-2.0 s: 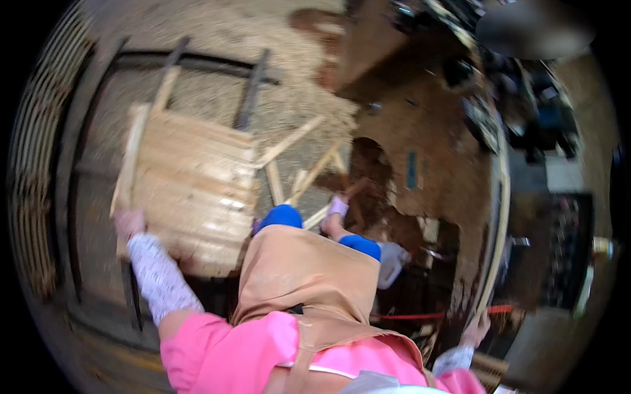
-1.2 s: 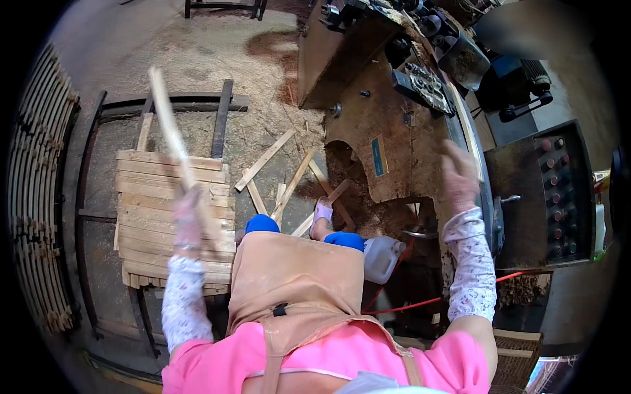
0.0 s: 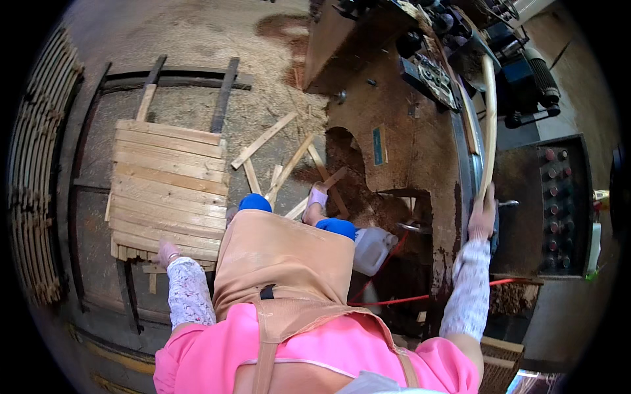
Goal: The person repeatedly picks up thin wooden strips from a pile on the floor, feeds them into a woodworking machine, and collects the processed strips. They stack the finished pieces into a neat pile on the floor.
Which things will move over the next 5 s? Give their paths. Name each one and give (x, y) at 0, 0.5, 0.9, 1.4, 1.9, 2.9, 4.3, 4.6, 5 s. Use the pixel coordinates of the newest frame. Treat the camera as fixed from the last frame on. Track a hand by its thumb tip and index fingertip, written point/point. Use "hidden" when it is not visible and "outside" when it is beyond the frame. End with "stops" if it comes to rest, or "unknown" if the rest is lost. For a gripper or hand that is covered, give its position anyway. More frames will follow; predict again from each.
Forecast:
thin wooden strip: (490, 126) (480, 163) (471, 143) (471, 143) hidden hidden hidden hidden hidden
thin wooden strip: (163, 252) (163, 245) (171, 154) (483, 208) (518, 159) (485, 186) hidden hidden hidden
thin wooden strip: hidden hidden hidden (166, 232) (166, 232) (170, 232) (499, 126) (487, 100) (479, 187)
left hand: (165, 239)/(163, 249) (160, 241)/(165, 247) (180, 129)/(181, 128) (280, 148)/(277, 154) (177, 225)/(182, 233) (171, 226)/(173, 237) (195, 203)/(188, 208) (175, 222)/(174, 234) (173, 223)/(177, 227)
right hand: (482, 194)/(490, 182) (485, 219)/(493, 211) (422, 149)/(427, 128) (464, 291)/(481, 275) (490, 224)/(504, 217) (481, 251)/(487, 244) (487, 190)/(501, 178) (480, 157)/(486, 148) (478, 260)/(485, 251)

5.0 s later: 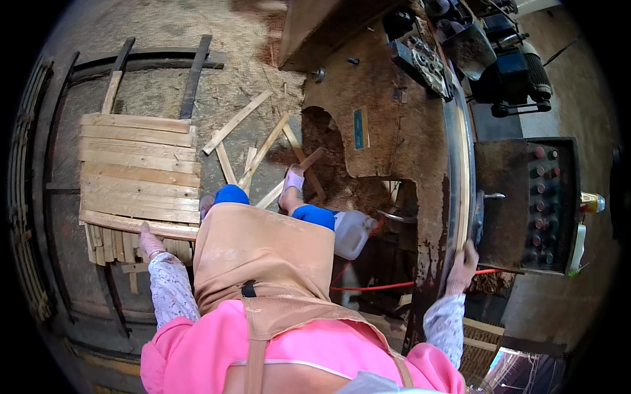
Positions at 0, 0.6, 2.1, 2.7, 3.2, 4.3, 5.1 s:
thin wooden strip: (464, 177) (470, 125) hidden hidden hidden hidden hidden
thin wooden strip: (138, 226) (254, 73) (466, 157) (473, 118) hidden hidden hidden
thin wooden strip: (138, 212) (138, 212) (135, 214) (396, 82) (498, 141) (463, 126) hidden
thin wooden strip: hidden hidden (139, 199) (139, 199) (139, 199) (140, 163) (481, 168)
left hand: (144, 221)/(149, 223) (273, 80)/(264, 70) (134, 210)/(139, 219) (398, 98)/(384, 92) (202, 154)/(202, 163) (144, 158)/(146, 162) (238, 149)/(238, 153)
right hand: (461, 251)/(468, 243) (367, 161)/(382, 113) (472, 215)/(481, 205) (405, 177)/(424, 141) (474, 211)/(488, 199) (473, 173)/(476, 166) (462, 242)/(473, 229)

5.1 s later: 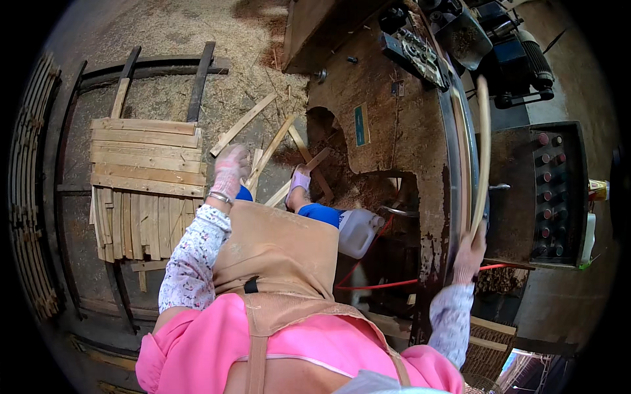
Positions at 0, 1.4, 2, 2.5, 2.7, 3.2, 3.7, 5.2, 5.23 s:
thin wooden strip: (484, 158) (482, 94) (465, 109) hidden hidden hidden hidden hidden hidden
thin wooden strip: (148, 185) (141, 198) (142, 141) (457, 91) (470, 189) (478, 80) (466, 160) hidden hidden
thin wooden strip: (148, 173) (148, 173) (148, 173) (148, 173) (148, 173) (148, 173) (152, 173) (490, 56) (490, 51)
left hand: (242, 146)/(242, 150) (148, 194)/(152, 201) (153, 141)/(159, 143) (391, 141)/(384, 113) (253, 144)/(250, 139) (176, 161)/(170, 169) (159, 170)/(161, 172) (160, 126)/(137, 132) (161, 128)/(138, 133)
right hand: (468, 234)/(479, 221) (473, 157)/(480, 149) (475, 148)/(480, 141) (451, 193)/(476, 167) (463, 261)/(479, 246) (473, 150)/(486, 141) (469, 242)/(479, 232) (479, 124)/(489, 116) (479, 123)/(489, 116)

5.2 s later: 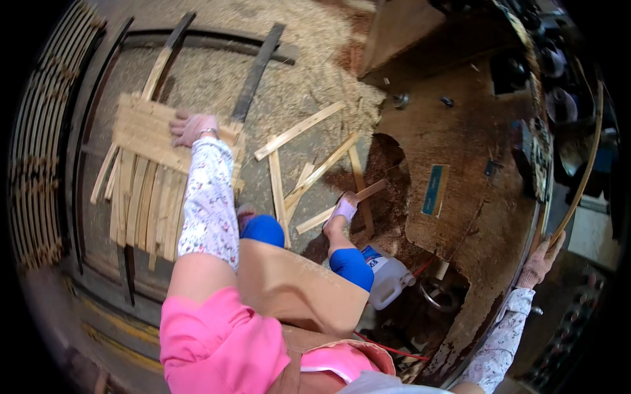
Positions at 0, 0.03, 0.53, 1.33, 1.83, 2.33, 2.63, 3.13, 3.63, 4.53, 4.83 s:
thin wooden strip: (590, 165) (591, 160) (518, 280) hidden hidden hidden hidden hidden hidden hidden hidden
thin wooden strip: hidden hidden (183, 163) (558, 241) (576, 193) (514, 280) (539, 225) (563, 265) hidden hidden hidden
thin wooden strip: hidden hidden (155, 186) (155, 186) (155, 186) (158, 180) (165, 186) (497, 155) (567, 256) (526, 267) (542, 220)
thin wooden strip: hidden hidden hidden hidden hidden hidden hidden (151, 240) (151, 240) (178, 190) (150, 198)
left hand: (202, 116)/(174, 117) (203, 118)/(175, 119) (198, 213)/(186, 202) (447, 286)/(460, 232) (202, 194)/(186, 189) (170, 199)/(170, 203) (173, 191)/(175, 193) (477, 248)/(472, 197) (239, 178)/(238, 176) (186, 182)/(185, 183) (192, 147)/(196, 140)
right hand: (550, 237)/(562, 231) (550, 238)/(561, 231) (482, 346)/(490, 339) (483, 328)/(510, 308) (538, 252)/(552, 245) (480, 349)/(487, 341) (522, 283)/(532, 274) (457, 287)/(500, 261) (510, 312)/(527, 302) (497, 329)/(509, 323) (531, 262)/(536, 253)

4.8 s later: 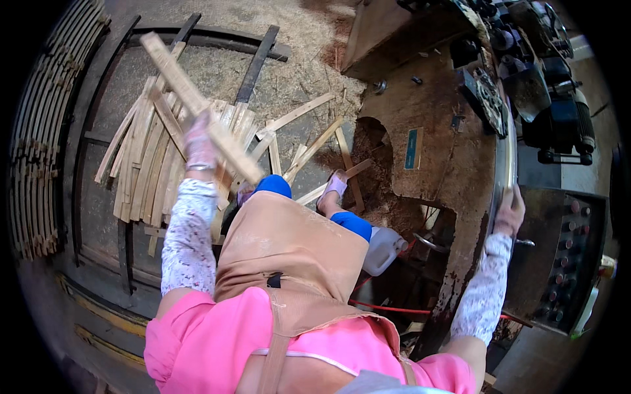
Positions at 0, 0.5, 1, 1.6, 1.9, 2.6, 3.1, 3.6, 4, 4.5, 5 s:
thin wooden strip: (202, 108) (509, 144) (500, 235) (502, 226) (501, 220) (505, 210) (504, 208) (516, 189) (510, 204) (550, 159) (510, 218)
left hand: (209, 113)/(210, 111) (494, 193)/(496, 178) (288, 151)/(287, 159) (218, 176)/(217, 182) (221, 170)/(223, 173) (214, 181)/(207, 178) (222, 177)/(216, 173) (213, 184)/(207, 180) (220, 184)/(212, 180) (214, 181)/(210, 183) (203, 167)/(187, 168)
right hand: (510, 191)/(514, 185) (476, 250)/(501, 231) (472, 302)/(491, 291) (476, 295)/(493, 289) (475, 290)/(489, 284) (481, 280)/(492, 279) (478, 287)/(490, 280) (511, 254)/(508, 246) (495, 267)/(498, 259) (525, 213)/(527, 211) (488, 289)/(491, 285)

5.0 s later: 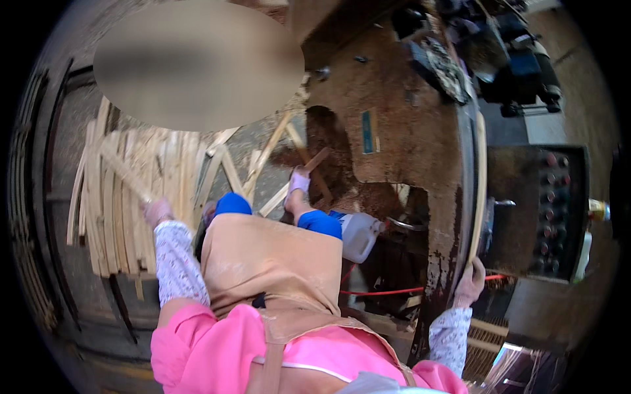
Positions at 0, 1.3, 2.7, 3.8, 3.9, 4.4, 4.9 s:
thin wooden strip: hidden (341, 80) (473, 158) hidden hidden hidden hidden
thin wooden strip: hidden (78, 208) (104, 152) (502, 174) (530, 137) (469, 186) (474, 155)
thin wooden strip: (130, 177) (130, 177) (130, 177) (144, 196) (147, 201) (136, 194) (190, 123)
left hand: (157, 200)/(142, 204) (359, 164)/(340, 103) (145, 164)/(133, 171) (180, 206)/(152, 207) (178, 215)/(150, 217) (166, 221)/(147, 219) (193, 132)/(190, 125)
right hand: (471, 260)/(473, 255) (347, 230)/(369, 176) (475, 230)/(482, 220) (475, 241)/(487, 229) (488, 195)/(501, 187) (471, 256)/(476, 245) (481, 180)/(486, 172)

